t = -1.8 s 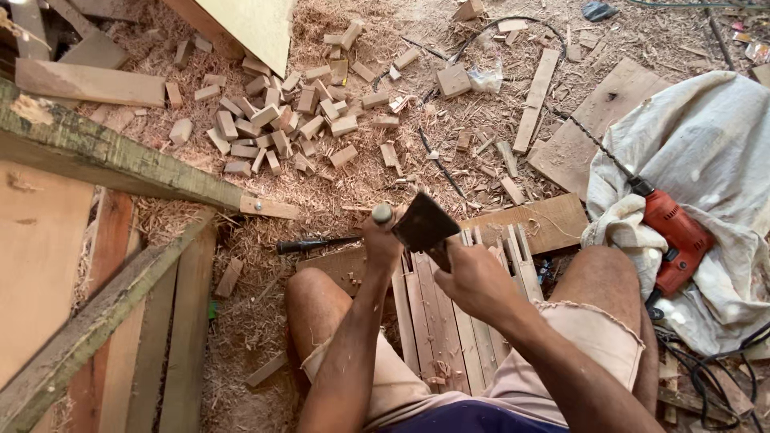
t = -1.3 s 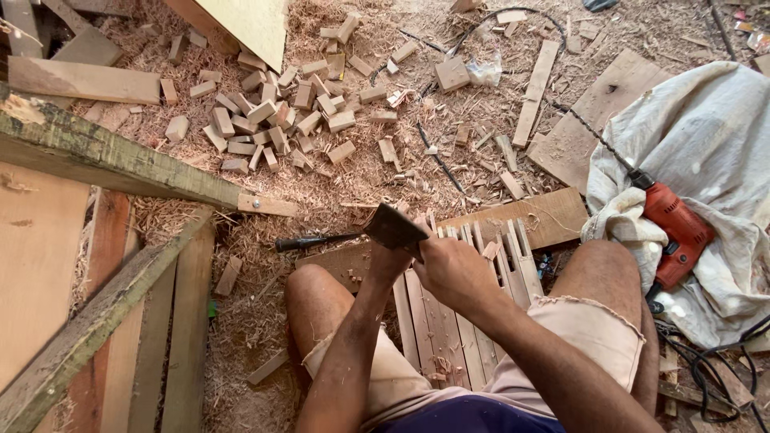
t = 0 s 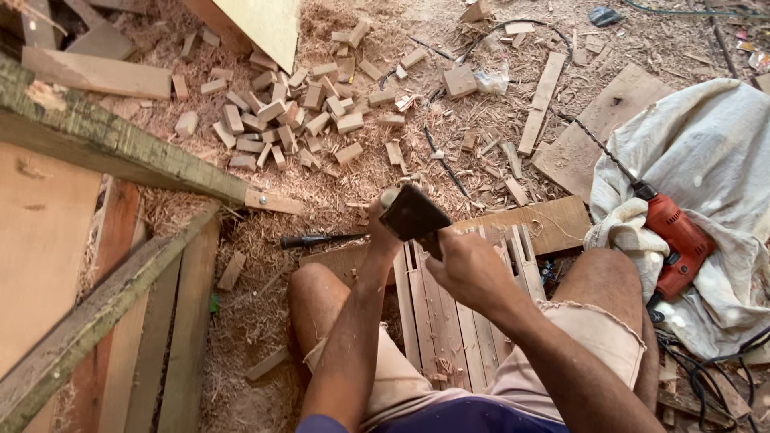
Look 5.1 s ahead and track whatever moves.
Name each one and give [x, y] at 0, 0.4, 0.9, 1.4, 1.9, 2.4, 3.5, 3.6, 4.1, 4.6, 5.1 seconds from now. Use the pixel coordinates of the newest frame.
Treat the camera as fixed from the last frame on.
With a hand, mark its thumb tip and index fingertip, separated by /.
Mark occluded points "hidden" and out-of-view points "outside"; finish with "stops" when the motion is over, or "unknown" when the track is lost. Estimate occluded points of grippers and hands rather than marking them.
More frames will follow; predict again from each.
hatchet with dark head and wooden handle: [433, 243] [427, 241] [540, 286] [522, 273] [464, 216] [458, 212] [431, 215] [433, 211] [438, 218] [443, 211] [442, 209]
wide chisel with wooden handle: [390, 202] [394, 191] [401, 173] [408, 195] [416, 199] [413, 190] hidden hidden hidden [419, 203] [430, 201]
left hand: [417, 206]/[408, 211] [426, 217]/[422, 208] [423, 168]/[408, 158] [424, 179]/[421, 189] [436, 188]/[433, 191] [435, 181]/[434, 176] [434, 188]/[429, 184] [437, 188]/[433, 182] [444, 189]/[441, 193] [436, 193]/[434, 194] [448, 195]/[445, 193]
right hand: [432, 254]/[432, 235] [431, 249]/[436, 244] [515, 294]/[529, 300] [497, 279]/[509, 284] [442, 232]/[460, 223] [441, 228]/[458, 207] [414, 226]/[428, 207] [422, 226]/[435, 207] [432, 237]/[442, 213] [423, 228]/[439, 212] [424, 228]/[444, 216]

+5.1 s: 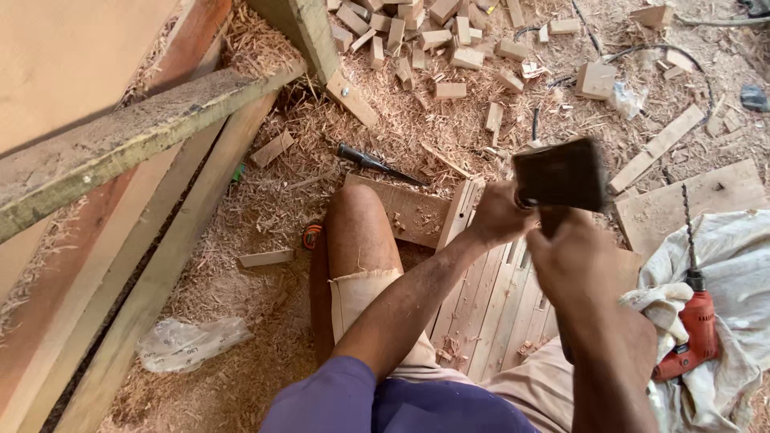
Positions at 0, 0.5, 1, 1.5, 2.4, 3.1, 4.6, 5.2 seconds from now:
hatchet with dark head and wooden handle: [558, 224] [582, 238] [540, 228] [540, 235] [604, 264] [572, 252] [539, 227] [571, 232]
wide chisel with wooden handle: [521, 200] [514, 188] hidden hidden [517, 196] [514, 197] hidden [522, 181]
left hand: [546, 205]/[541, 201] [534, 192]/[528, 196] [540, 208]/[537, 208] [531, 214]/[522, 219] [533, 195]/[527, 201] [533, 193]/[532, 190] [538, 194]/[532, 197] [538, 186]/[532, 190]
right hand: [530, 233]/[552, 231] [554, 245]/[582, 240] [522, 241]/[546, 229] [529, 249]/[547, 231] [568, 264]/[585, 270] [543, 256]/[558, 244] [529, 237]/[543, 225] [540, 236]/[551, 228]

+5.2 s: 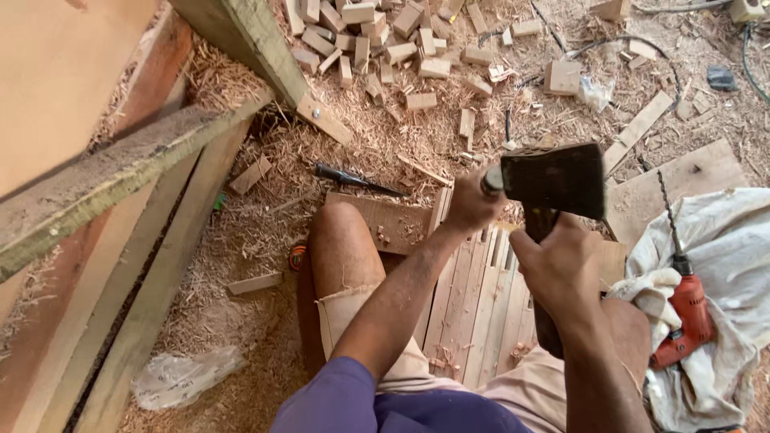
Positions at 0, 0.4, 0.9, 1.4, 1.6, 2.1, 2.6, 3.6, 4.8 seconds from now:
hatchet with dark head and wooden handle: [545, 230] [532, 236] [521, 246] [516, 347] [510, 351] [503, 352] [503, 343] [509, 339] [493, 246]
wide chisel with wooden handle: [492, 184] [499, 158] [494, 176] [415, 129] [373, 136] [396, 150] stops
narrow chisel with black handle: [356, 180] [356, 180] [356, 180] [356, 180] [356, 180] [364, 184] [435, 167] [458, 222] [468, 186]
left hand: [513, 187]/[508, 190] [523, 166]/[511, 180] [517, 178]/[511, 182] [382, 107]/[385, 116] [366, 132]/[365, 135] [336, 180]/[328, 187] [405, 140]/[399, 138] [465, 191]/[462, 206] [480, 177]/[479, 185]
right hand: [515, 236]/[526, 228] [513, 250]/[528, 242] [504, 260]/[514, 252] [498, 361]/[507, 369] [493, 368]/[502, 375] [486, 365]/[495, 375] [486, 354]/[493, 359] [493, 346]/[497, 344] [492, 267]/[499, 252]

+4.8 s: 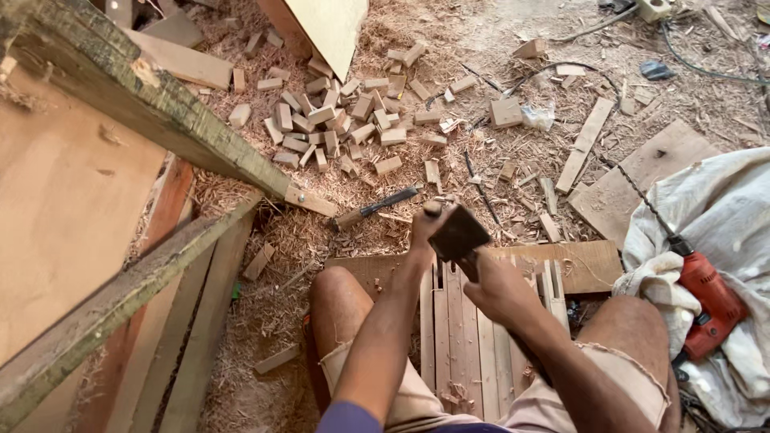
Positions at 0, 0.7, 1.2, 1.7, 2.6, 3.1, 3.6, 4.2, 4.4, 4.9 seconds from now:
hatchet with dark head and wooden handle: [474, 267] [489, 313] [498, 324] [505, 332] [518, 351] [544, 298] [491, 260] [506, 247] [548, 338] [537, 354]
narrow chisel with black handle: [432, 220] hidden hidden hidden [415, 227] [444, 240] [438, 216] [435, 190] [437, 204] [415, 212]
left hand: [451, 210]/[453, 217] [461, 281]/[450, 290] [462, 215]/[457, 226] [464, 324]/[449, 324] [430, 211]/[430, 227] [466, 228]/[463, 243] [463, 210]/[462, 226] [456, 194]/[456, 202] [455, 198]/[457, 205] [437, 203]/[437, 214]
right hand: [477, 286]/[482, 272] [472, 320]/[486, 317] unknown

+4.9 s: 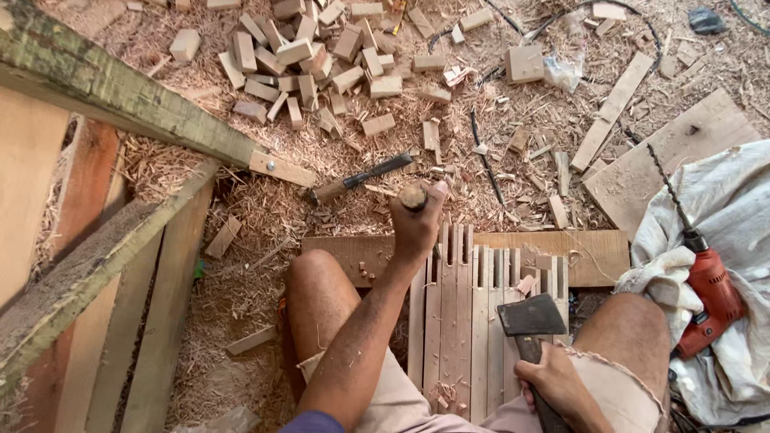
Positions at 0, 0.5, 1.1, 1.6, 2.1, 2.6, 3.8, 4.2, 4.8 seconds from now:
hatchet with dark head and wooden handle: [532, 351] [564, 247] [490, 137] [480, 167] [568, 345] [516, 358] [548, 312] [479, 171] [492, 107]
narrow chisel with black handle: [417, 213] [446, 198] [446, 179] [441, 189] [424, 190] [397, 198] [452, 177] [439, 170] [438, 156]
left hand: [440, 187]/[439, 201] [465, 180]/[465, 189] [461, 167]/[462, 176] [459, 172]/[460, 181] [446, 169]/[444, 183] [414, 167]/[418, 183] [472, 157]/[468, 164] [457, 149]/[455, 160] [452, 138]/[453, 149]
right hand: [518, 365]/[526, 376] [537, 261]/[547, 245] [478, 172]/[486, 161] [485, 188]/[488, 180] [545, 351]/[554, 365] [508, 374]/[524, 391] [537, 326]/[548, 331] [468, 195]/[471, 178] [476, 141]/[488, 127]

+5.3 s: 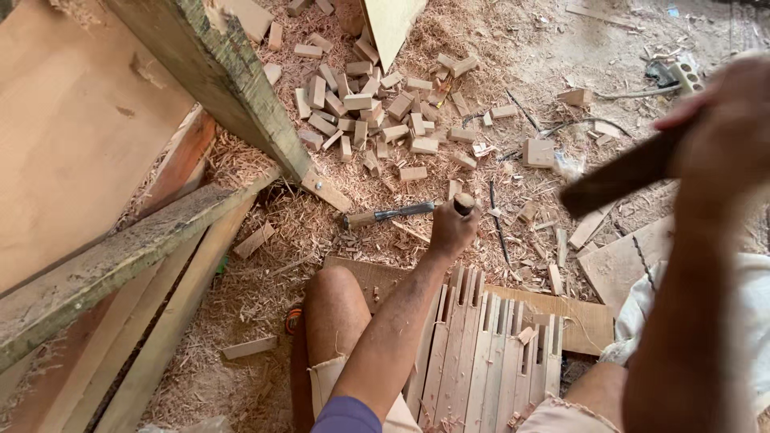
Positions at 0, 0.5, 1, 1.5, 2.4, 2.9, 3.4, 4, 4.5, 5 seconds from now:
hatchet with dark head and wooden handle: [668, 150] [692, 129] [519, 319] [501, 401] [504, 405] [503, 403] [531, 362] [502, 240] [487, 227] [655, 107]
narrow chisel with black handle: [460, 216] [455, 222] [450, 214] [442, 237] [419, 260] [431, 245] [440, 230] [438, 223] [422, 223] [455, 211]
left hand: [478, 204]/[478, 207] [473, 208]/[473, 214] [466, 204]/[467, 216] [459, 194]/[458, 208] [439, 238]/[438, 253] [451, 224]/[451, 235] [462, 208]/[461, 217] [464, 199]/[462, 200] [443, 194]/[441, 199] [474, 199]/[475, 201]
right hand: [651, 99]/[654, 105] [622, 157]/[632, 161] [500, 335]/[512, 339] [484, 420]/[492, 423] [488, 424]/[498, 429] [488, 420]/[499, 428] [509, 371]/[523, 376] [496, 266]/[502, 239] [482, 247]/[485, 231] [573, 140]/[595, 120]

